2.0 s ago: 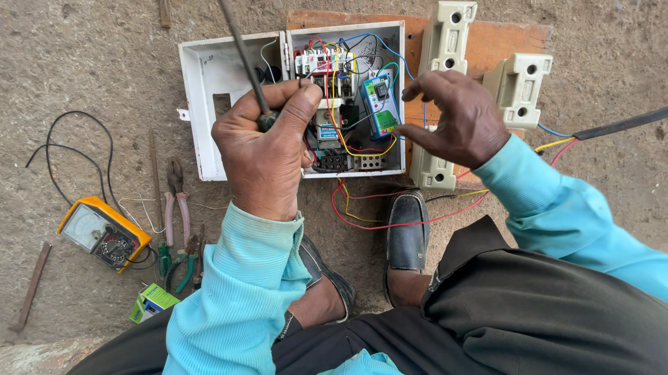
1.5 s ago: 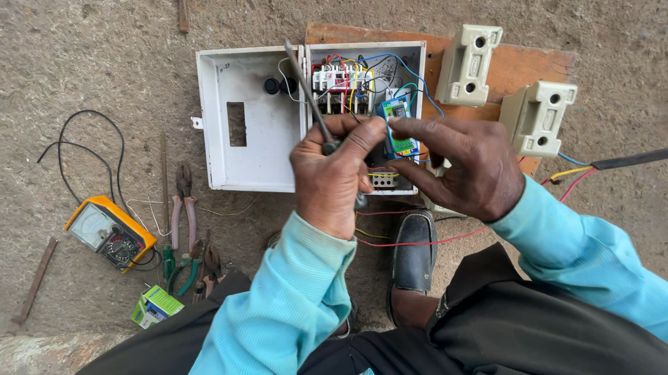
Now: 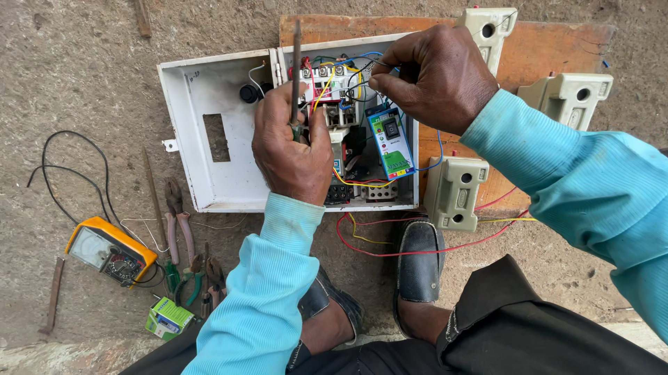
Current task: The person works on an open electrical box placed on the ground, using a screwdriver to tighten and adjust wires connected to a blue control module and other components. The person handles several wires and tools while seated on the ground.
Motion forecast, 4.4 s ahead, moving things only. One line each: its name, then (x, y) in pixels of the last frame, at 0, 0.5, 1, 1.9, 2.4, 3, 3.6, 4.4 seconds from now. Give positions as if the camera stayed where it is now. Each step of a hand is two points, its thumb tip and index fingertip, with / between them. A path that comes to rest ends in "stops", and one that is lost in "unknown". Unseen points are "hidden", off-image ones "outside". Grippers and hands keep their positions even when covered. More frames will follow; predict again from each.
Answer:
green-handled screwdriver: (295, 99) (332, 90) (351, 67) (354, 133) (301, 119) (312, 78) (325, 123) (309, 102)
thin black wire: (362, 81) (381, 69) (410, 51) (392, 60) (368, 71) (364, 83) (364, 78) (371, 84)
thin white wire: (254, 79) (254, 79) (254, 79) (264, 110) (256, 92) (258, 95) (266, 120) (320, 126)
left hand: (319, 111)/(304, 92) (342, 106)/(337, 90) (358, 79)/(351, 70) (353, 155)/(356, 144) (339, 121)/(337, 126) (354, 81)/(350, 79) (345, 133)/(340, 124) (289, 114)/(291, 104)
right hand: (380, 80)/(382, 69) (393, 102)/(396, 96) (412, 99)/(415, 93) (397, 77)/(384, 96) (382, 90)/(374, 106) (372, 108)/(374, 98) (372, 101)/(378, 98) (375, 105)/(380, 106)

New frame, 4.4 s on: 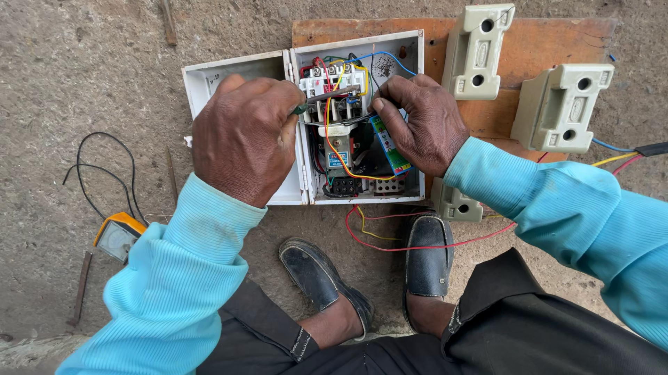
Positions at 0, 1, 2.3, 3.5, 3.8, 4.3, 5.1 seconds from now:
green-handled screwdriver: (313, 100) hidden hidden hidden (314, 63) (333, 63) (341, 77)
thin black wire: (375, 83) hidden hidden hidden (376, 75) (372, 65) (371, 91)
thin white wire: (326, 124) hidden hidden hidden (263, 98) stops
left hand: (295, 111)/(297, 102) (342, 92)/(347, 77) (354, 94)/(348, 76) (346, 93)/(340, 82) (308, 82)/(296, 74) (367, 78)/(357, 83) (363, 93)/(363, 83)
right hand: (379, 103)/(384, 104) (379, 105)/(379, 99) (380, 104)/(384, 100) (376, 103)/(374, 93) (375, 102)/(379, 101) (366, 96)/(373, 92) (385, 71)/(378, 74)

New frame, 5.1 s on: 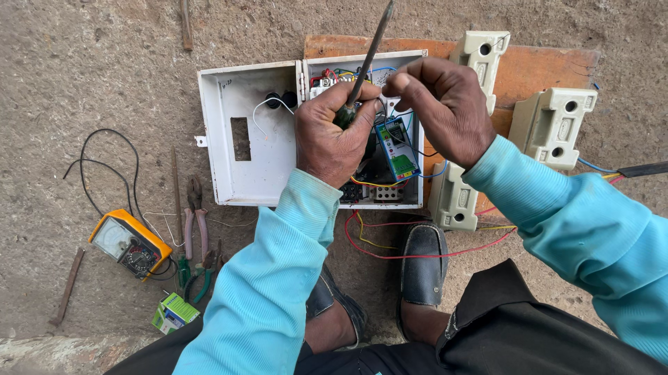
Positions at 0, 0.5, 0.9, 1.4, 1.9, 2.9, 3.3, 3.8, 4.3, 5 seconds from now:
green-handled screwdriver: (357, 87) (363, 91) (337, 86) (343, 81) (344, 82) (345, 94) (348, 102) (352, 107) (357, 108) (361, 107)
thin black wire: (384, 102) (393, 108) (367, 127) (383, 122) (393, 112) (383, 128) (381, 133) (381, 134) (380, 127) (380, 110)
left hand: (377, 103)/(377, 94) (388, 107)/(388, 102) (353, 101)/(351, 99) (359, 107)/(351, 108) (362, 112)/(354, 116) (356, 113)/(354, 109) (356, 118)/(355, 109) (359, 120)/(357, 108) (362, 116)/(358, 109) (367, 114)/(361, 107)
right hand: (399, 83)/(391, 87) (398, 88)/(402, 93) (397, 88)/(392, 77) (387, 109)/(380, 87) (381, 113)/(375, 87) (383, 115)/(376, 90) (384, 116)/(377, 93) (384, 114)/(379, 94) (381, 113)/(375, 94) (385, 120)/(387, 97)

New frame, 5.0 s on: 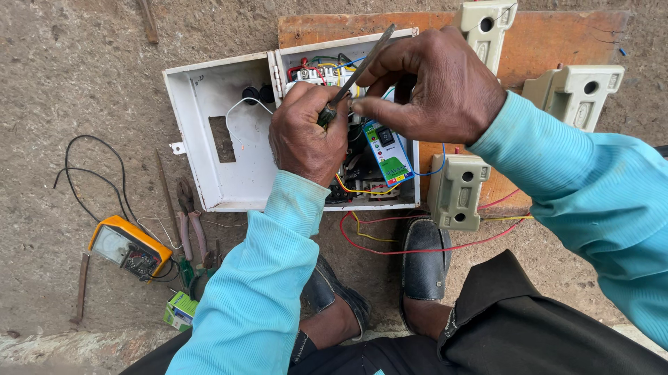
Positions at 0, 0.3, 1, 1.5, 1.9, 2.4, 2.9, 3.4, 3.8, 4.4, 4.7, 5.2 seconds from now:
green-handled screwdriver: (341, 95) (342, 91) (324, 89) (282, 121) (309, 104) (331, 101) (335, 106) (331, 117) (319, 123) (313, 126) stops
thin black wire: (361, 97) (372, 89) (367, 76) (364, 78) (363, 78) (363, 76) (366, 73) (366, 74) (364, 78) (365, 75) (361, 72) (360, 68)
left hand: (348, 102)/(341, 94) (350, 101)/(340, 95) (343, 102)/(330, 90) (273, 133)/(261, 114) (274, 95)/(282, 100) (296, 80)/(305, 81) (300, 115)/(293, 123) (315, 150)/(304, 146) (307, 153)/(297, 155) (301, 156)/(294, 155) (304, 157)/(293, 156) (308, 158)/(291, 163)
right hand: (366, 110)/(367, 82) (364, 107)/(365, 80) (359, 92)/(361, 80) (360, 92)/(360, 82) (359, 92)/(359, 79) (358, 91)/(360, 80) (361, 92)/(363, 80) (361, 94)/(364, 83) (362, 100)/(362, 88) (360, 101)/(367, 96) stops

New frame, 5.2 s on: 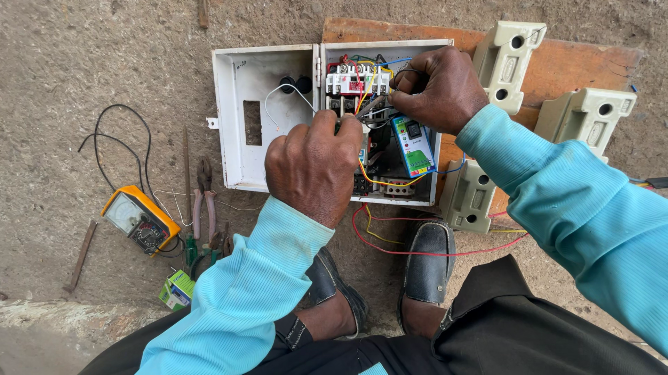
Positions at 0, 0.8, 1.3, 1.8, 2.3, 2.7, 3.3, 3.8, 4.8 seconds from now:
left hand: (357, 138)/(342, 140) (341, 135)/(341, 130) (327, 135)/(339, 123) (346, 125)/(341, 110) (339, 115)/(344, 107) (345, 112)/(343, 112) (342, 130)/(344, 124) (353, 145)/(347, 142) (352, 149)/(350, 137)

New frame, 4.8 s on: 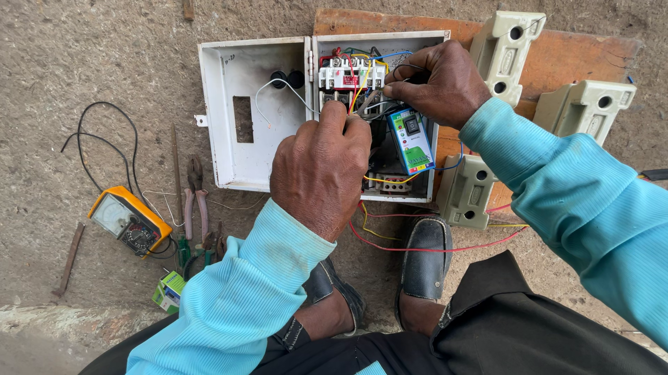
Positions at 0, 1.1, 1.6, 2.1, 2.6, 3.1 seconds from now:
left hand: (348, 144)/(346, 132) (346, 142)/(345, 139) (349, 142)/(345, 138) (345, 130)/(353, 124) (363, 122)/(354, 114) (364, 111)/(350, 103)

